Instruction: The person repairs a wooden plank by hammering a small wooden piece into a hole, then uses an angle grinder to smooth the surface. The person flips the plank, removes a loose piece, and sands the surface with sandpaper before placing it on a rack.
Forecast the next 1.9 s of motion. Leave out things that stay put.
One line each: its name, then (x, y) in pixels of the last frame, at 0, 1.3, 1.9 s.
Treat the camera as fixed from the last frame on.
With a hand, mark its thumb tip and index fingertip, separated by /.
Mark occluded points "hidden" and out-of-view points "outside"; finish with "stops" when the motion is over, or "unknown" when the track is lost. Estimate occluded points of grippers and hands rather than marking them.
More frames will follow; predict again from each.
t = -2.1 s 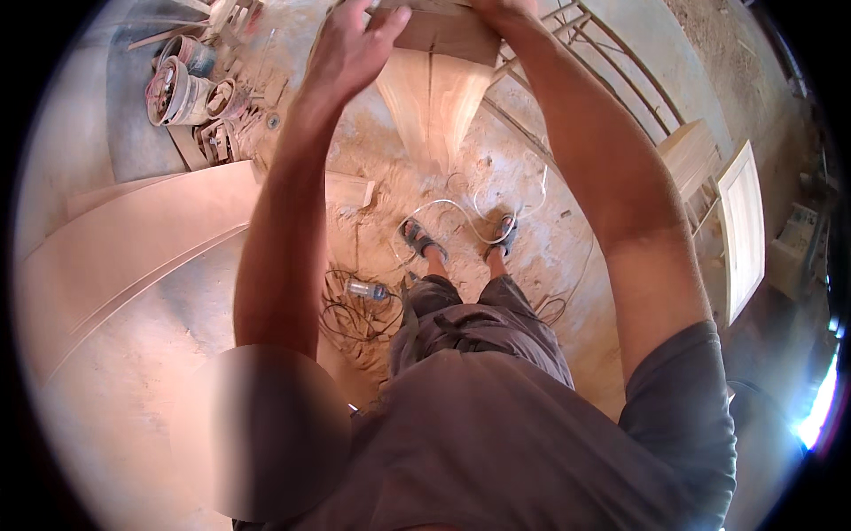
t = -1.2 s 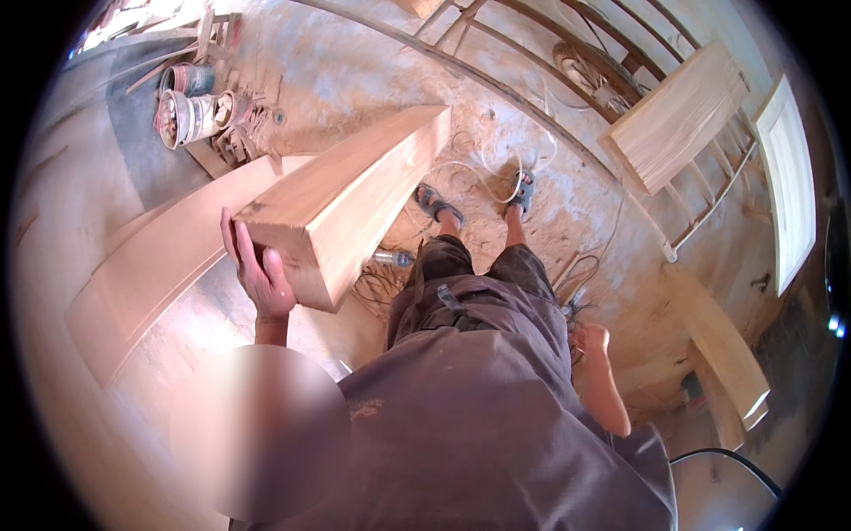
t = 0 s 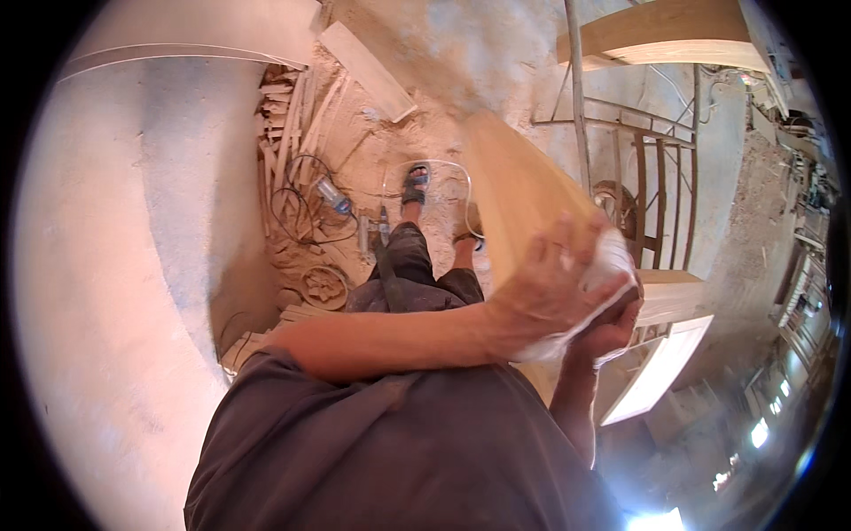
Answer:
long thick wooden plank: (539, 212) (539, 260) (455, 235)
left hand: (586, 306)/(617, 265) (528, 358)/(559, 354) (482, 220)/(488, 211)
right hand: (641, 303)/(629, 266) (502, 385)/(505, 361) (405, 368)/(403, 343)

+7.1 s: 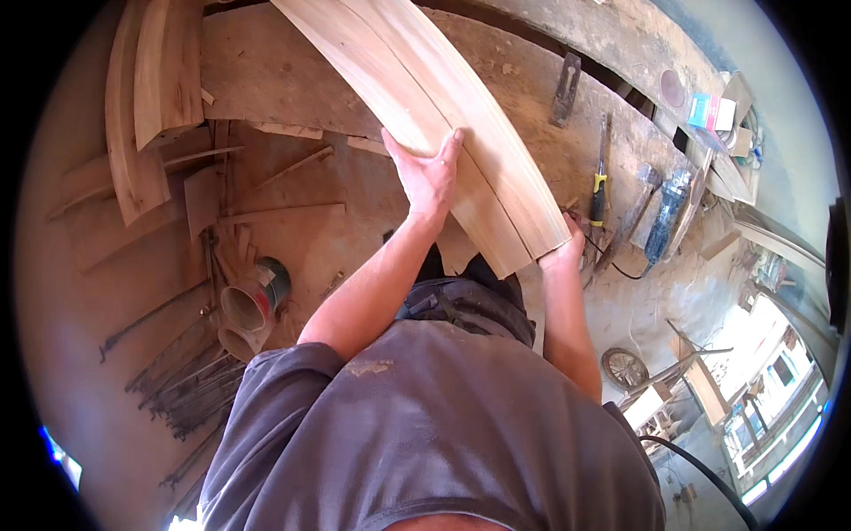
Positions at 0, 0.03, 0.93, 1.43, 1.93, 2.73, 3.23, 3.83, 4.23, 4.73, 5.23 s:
long thick wooden plank: (419, 93) (421, 95) (419, 85) (434, 88) (433, 94) (414, 61) (417, 53) (421, 64) (373, 99) (343, 101) (366, 143)
left hand: (460, 136)/(386, 131) (463, 143)/(390, 136) (510, 197)/(473, 181) (513, 227)/(475, 190) (478, 275)/(454, 250) (521, 189)/(437, 164) (525, 191)/(446, 166) (514, 181)/(457, 169) (403, 216)/(416, 209) (403, 216)/(417, 205) (402, 212)/(423, 202)
right hand: (569, 213)/(550, 205) (567, 211)/(550, 204) (560, 217)/(555, 194) (550, 207)/(561, 183) (549, 199)/(555, 176) (552, 206)/(553, 183) (564, 200)/(556, 183) (567, 184)/(541, 174) (526, 243)/(532, 222) (491, 281)/(507, 238) (491, 277)/(505, 234)

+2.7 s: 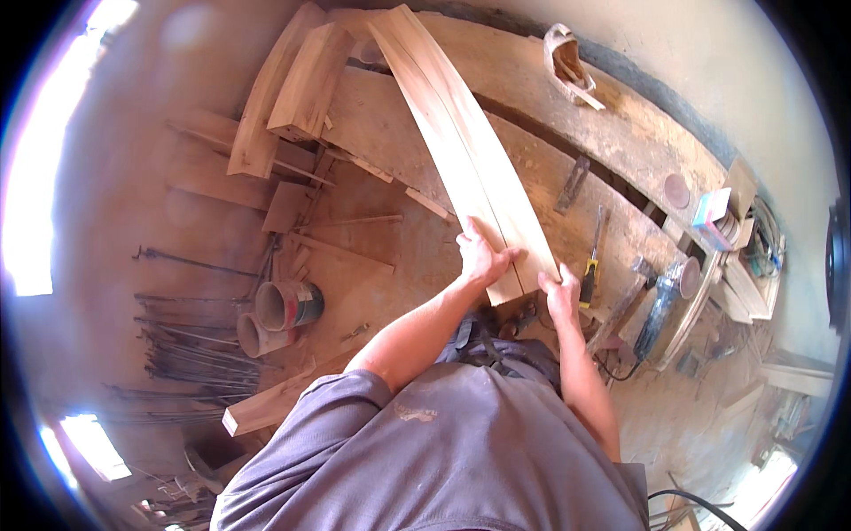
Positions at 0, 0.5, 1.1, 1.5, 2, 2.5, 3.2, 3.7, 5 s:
long thick wooden plank: (459, 139) (469, 137) (479, 145) (440, 169) (424, 169) (423, 201) (487, 152) (484, 150) (467, 148)
left hand: (518, 254)/(459, 219) (520, 256)/(464, 222) (508, 239)/(469, 222) (426, 259)/(439, 263) (430, 271)/(445, 268) (427, 259)/(447, 259) (480, 239)/(463, 238) (502, 236)/(482, 210) (518, 242)/(495, 216)
right hand: (541, 274)/(550, 260) (551, 269)/(552, 261) (562, 263)/(543, 254) (510, 298)/(523, 288) (470, 319)/(496, 292) (472, 318)/(496, 290) (563, 269)/(547, 264) (530, 277)/(536, 273) (402, 326)/(408, 324)

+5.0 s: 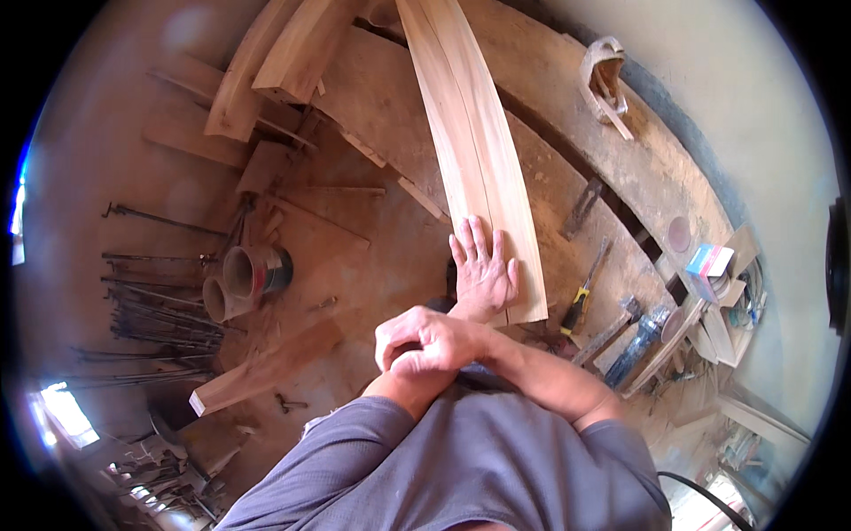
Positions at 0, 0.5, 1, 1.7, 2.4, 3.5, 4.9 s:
long thick wooden plank: (468, 139) (464, 162) (459, 177) (455, 163) (476, 167) stops
hammer with wooden handle: (605, 337) (605, 337) (605, 337) (605, 337) (603, 333) (592, 338) (607, 355)
flat slotted metal blade: (581, 208) (581, 208) (581, 208) (581, 208) (581, 208) (562, 209) (576, 149)
left hand: (513, 263)/(494, 230) (508, 263)/(488, 228) (490, 256)/(487, 230) (480, 285)/(480, 284) (543, 215)/(536, 173) (579, 201)/(571, 188) (569, 155)/(589, 158)
right hand: (396, 377)/(399, 367) (393, 375)/(395, 367) (556, 298)/(551, 314) (487, 330)/(480, 312) (582, 347)/(590, 348) (568, 333)/(568, 335) (566, 356)/(577, 358)

